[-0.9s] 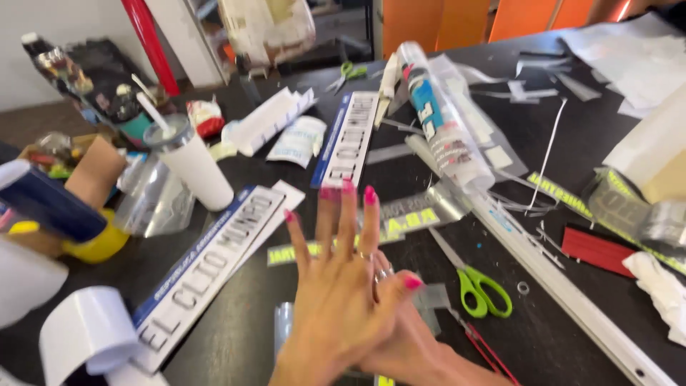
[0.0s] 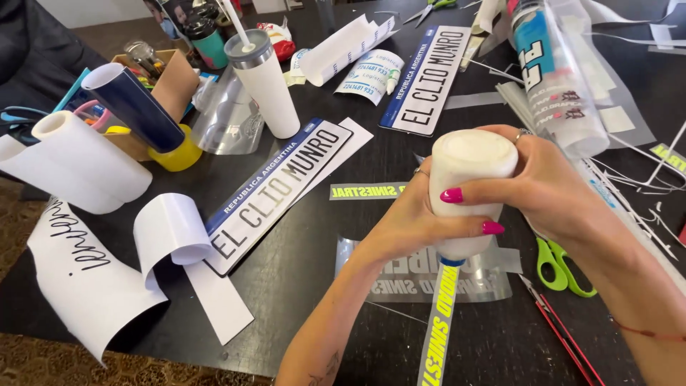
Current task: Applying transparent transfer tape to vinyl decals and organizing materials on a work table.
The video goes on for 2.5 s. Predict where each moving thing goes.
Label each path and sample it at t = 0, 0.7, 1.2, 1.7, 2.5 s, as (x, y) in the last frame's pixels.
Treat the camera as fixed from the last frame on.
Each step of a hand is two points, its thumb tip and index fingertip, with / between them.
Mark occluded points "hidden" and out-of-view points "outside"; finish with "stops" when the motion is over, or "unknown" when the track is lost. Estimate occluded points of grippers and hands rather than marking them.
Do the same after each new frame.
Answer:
white plastic bottle with blue cap: (468, 191) (472, 193) (474, 195) (479, 216) (474, 243)
left hand: (490, 230)/(482, 165) (490, 208)/(490, 174) (497, 229)/(470, 147) (499, 280)/(486, 192) (491, 293)/(460, 200)
right hand: (453, 195)/(454, 153) (457, 181)/(457, 153) (459, 199)/(460, 143) (443, 244)/(472, 158) (495, 255)/(501, 228)

